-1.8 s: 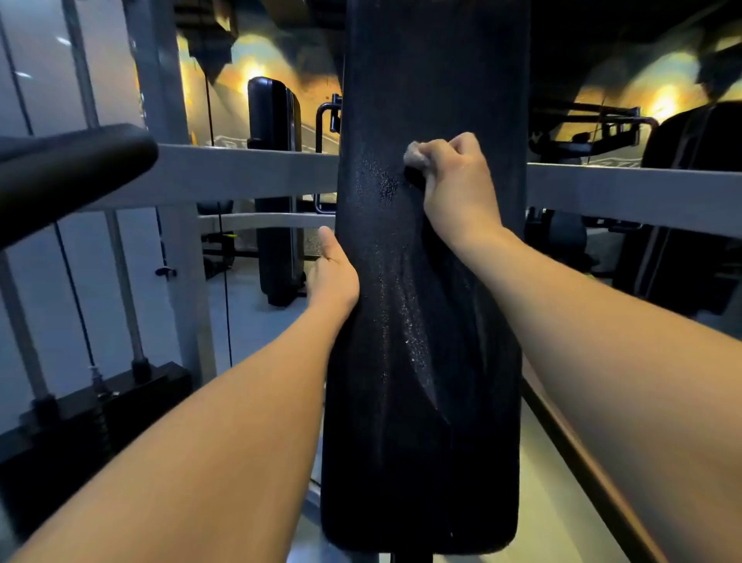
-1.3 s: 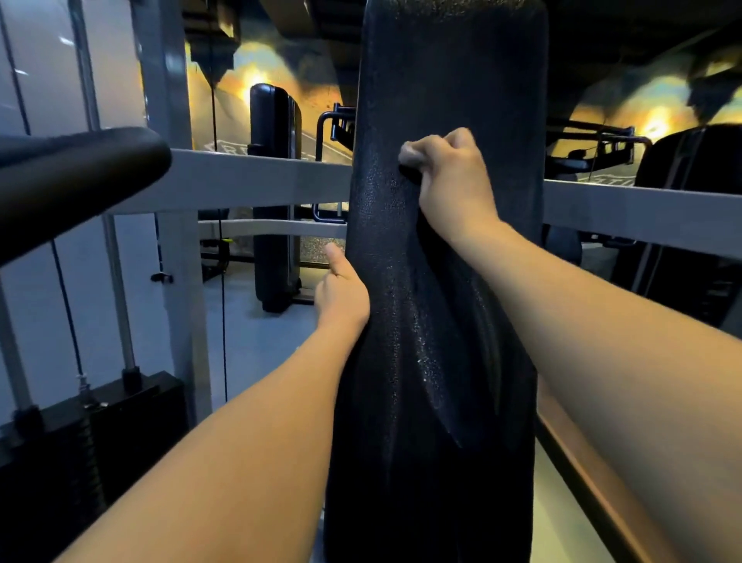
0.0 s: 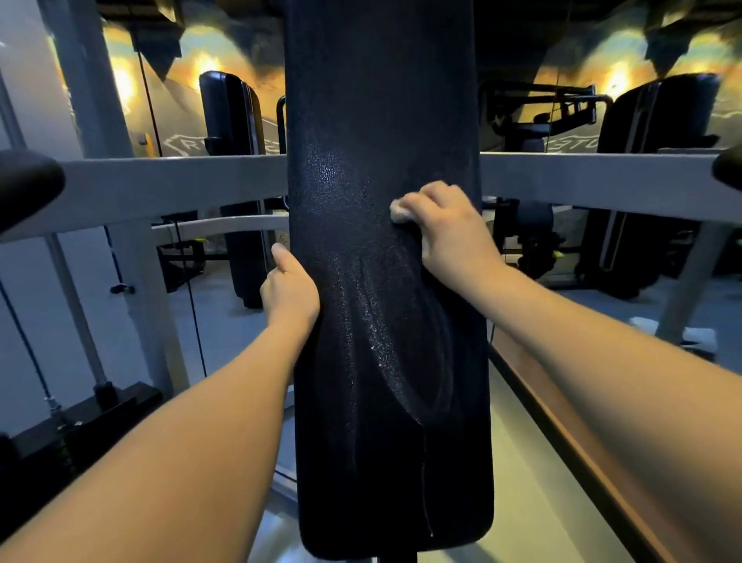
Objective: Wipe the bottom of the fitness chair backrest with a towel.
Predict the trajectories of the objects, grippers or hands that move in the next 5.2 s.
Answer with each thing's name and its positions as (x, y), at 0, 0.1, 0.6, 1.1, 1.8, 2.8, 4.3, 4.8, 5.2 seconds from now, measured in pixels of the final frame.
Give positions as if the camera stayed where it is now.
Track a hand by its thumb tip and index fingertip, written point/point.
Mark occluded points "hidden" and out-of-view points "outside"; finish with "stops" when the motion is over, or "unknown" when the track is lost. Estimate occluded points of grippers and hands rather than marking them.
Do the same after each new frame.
small grey towel: (400, 211) (399, 237) (437, 158) (395, 232) (437, 175) (451, 277) (469, 227) (464, 308) (422, 299)
left hand: (278, 243)/(292, 269) (278, 243)/(293, 270) (275, 246)/(293, 268) (276, 247)/(294, 272) (278, 247)/(289, 272) (379, 263)/(367, 217) (388, 283)/(373, 215) (342, 325)/(342, 239) (328, 377)/(309, 267)
right hand: (422, 222)/(404, 212) (422, 243)/(402, 236) (438, 169)/(444, 147) (416, 247)/(400, 232) (464, 190)/(450, 170) (477, 292)/(461, 278) (490, 248)/(476, 229) (489, 325)/(469, 303) (440, 312)/(431, 304)

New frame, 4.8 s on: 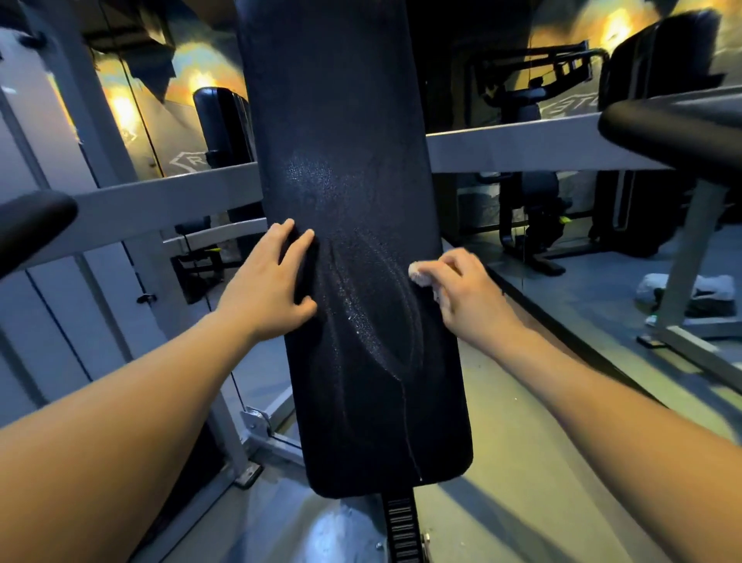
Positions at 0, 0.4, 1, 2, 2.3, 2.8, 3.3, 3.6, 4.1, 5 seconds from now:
small grey towel: (419, 274) (382, 271) (359, 260) (341, 206) (312, 275) (300, 235) (308, 182) (292, 214) (308, 226) (294, 311)
left hand: (315, 299)/(306, 227) (312, 346)/(284, 255) (313, 346)/(285, 254) (310, 346)/(280, 257) (309, 346)/(281, 259) (309, 344)/(279, 260) (308, 343)/(277, 259) (307, 341)/(277, 259) (307, 340)/(278, 257) (309, 337)/(258, 311)
right hand: (442, 286)/(422, 269) (398, 280)/(392, 274) (381, 257)/(368, 258) (361, 212)/(352, 211) (328, 272)/(317, 272) (322, 230)/(311, 233) (331, 182)/(324, 183) (310, 213)/(299, 212) (319, 230)/(323, 223) (320, 320)/(304, 315)

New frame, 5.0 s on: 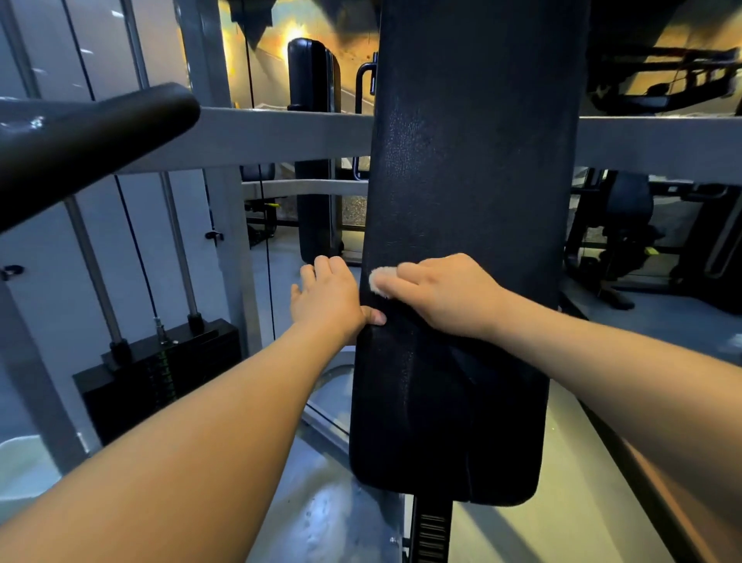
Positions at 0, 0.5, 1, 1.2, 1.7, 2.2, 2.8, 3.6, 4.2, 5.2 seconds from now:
small grey towel: (380, 281) (409, 291) (590, 223) (561, 243) (583, 159) (562, 220) (560, 292) (560, 309) (554, 306) (559, 330)
left hand: (386, 314)/(337, 272) (387, 313)/(353, 230) (513, 253)/(533, 165) (493, 269)/(530, 183) (491, 268)/(529, 182) (491, 269)/(529, 185) (487, 265)/(526, 192) (519, 281)/(532, 200) (514, 280)/(528, 200) (510, 280)/(527, 202)
right hand: (407, 298)/(389, 289) (444, 304)/(419, 294) (611, 207)/(617, 189) (586, 227)/(572, 226) (580, 168)/(557, 163) (559, 224)/(539, 242) (559, 302)/(552, 285) (569, 301)/(549, 297) (565, 306)/(546, 291) (572, 327)/(576, 345)

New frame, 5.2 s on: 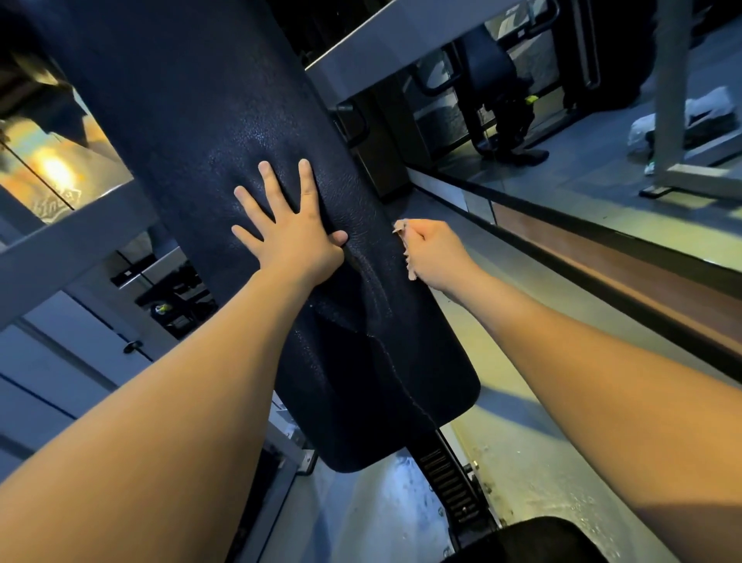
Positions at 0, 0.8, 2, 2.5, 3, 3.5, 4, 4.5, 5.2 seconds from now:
small grey towel: (405, 246) (474, 384) (446, 311) (422, 264) (378, 197) (450, 311) (406, 261) (381, 324) (264, 358)
left hand: (341, 232)/(301, 161) (342, 233)/(303, 163) (342, 232)/(304, 166) (341, 231)/(303, 164) (340, 233)/(304, 167) (340, 235)/(305, 164) (317, 253)/(298, 186) (349, 315)/(350, 302) (255, 349)/(255, 365)
right hand: (416, 236)/(419, 251) (483, 378)/(470, 387) (452, 305)/(441, 315) (415, 265)/(426, 274) (377, 186)/(392, 206) (455, 303)/(461, 328) (412, 258)/(421, 266) (376, 329)/(387, 294) (283, 296)/(293, 324)

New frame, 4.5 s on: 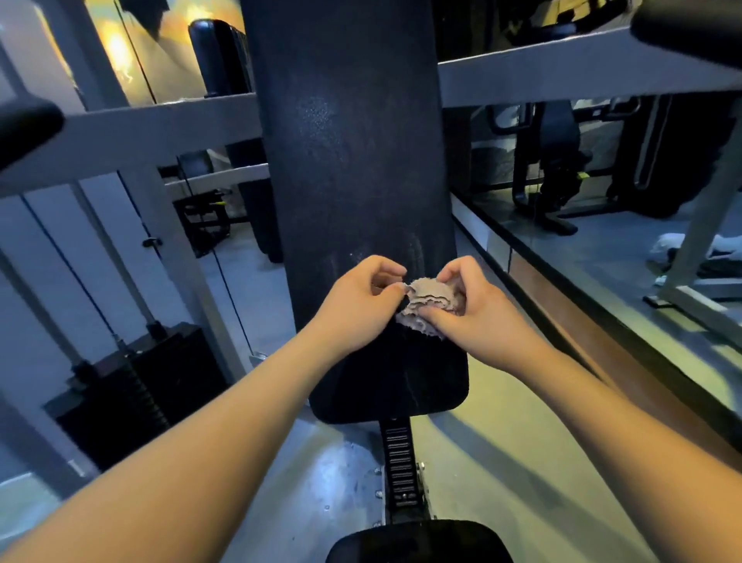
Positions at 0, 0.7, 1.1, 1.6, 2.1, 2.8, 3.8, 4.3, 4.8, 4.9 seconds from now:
small grey towel: (427, 305) (319, 293) (247, 251) (258, 198) (278, 191) (263, 131) (279, 223) (271, 197) (280, 217) (285, 240)
left hand: (404, 287)/(408, 277) (320, 283)/(311, 296) (224, 205)/(242, 222) (277, 196)/(273, 205) (279, 183)/(279, 171) (259, 116)/(276, 136) (272, 205)/(287, 237) (265, 178)/(279, 208) (274, 197)/(290, 222) (284, 228)/(298, 248)
right hand: (421, 307)/(442, 283) (353, 251)/(353, 277) (333, 201)/(328, 177) (327, 203)/(321, 164) (327, 201)/(320, 162) (313, 219)/(317, 161) (312, 222)/(317, 161) stops

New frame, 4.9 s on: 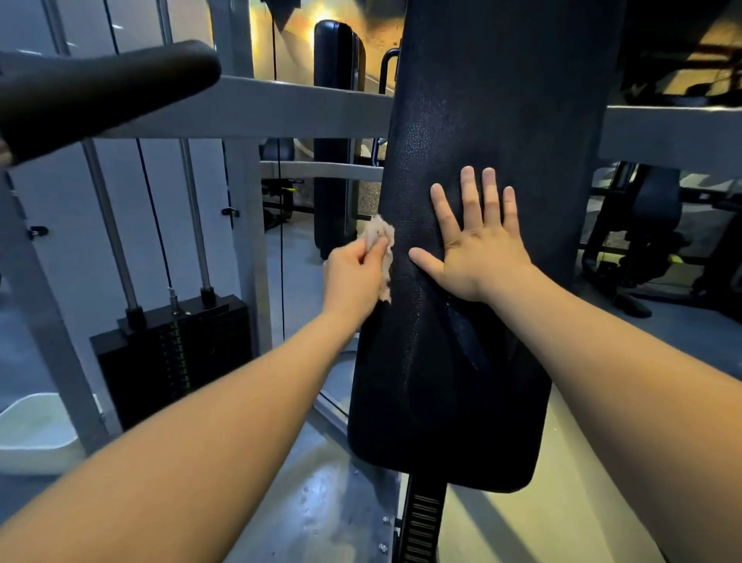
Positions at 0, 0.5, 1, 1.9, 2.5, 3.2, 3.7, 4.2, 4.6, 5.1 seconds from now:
small grey towel: (380, 253) (377, 257) (362, 339) (356, 388) (354, 454) (330, 367) (387, 313) (412, 398) (446, 417) (465, 400)
left hand: (384, 240)/(391, 265) (377, 235)/(377, 272) (361, 313)/(358, 348) (349, 368)/(347, 403) (340, 429)/(355, 464) (327, 360)/(333, 380) (377, 348)/(398, 320) (426, 347)/(424, 360) (456, 360)/(451, 373) (433, 366)/(439, 337)
right hand: (414, 246)/(440, 182) (414, 257)/(445, 195) (404, 257)/(433, 195) (393, 282)/(401, 228) (393, 284)/(404, 232) (448, 356)/(450, 311) (475, 390)/(474, 359) (432, 380)/(440, 375) (460, 381)/(470, 391) (510, 400)/(499, 370)

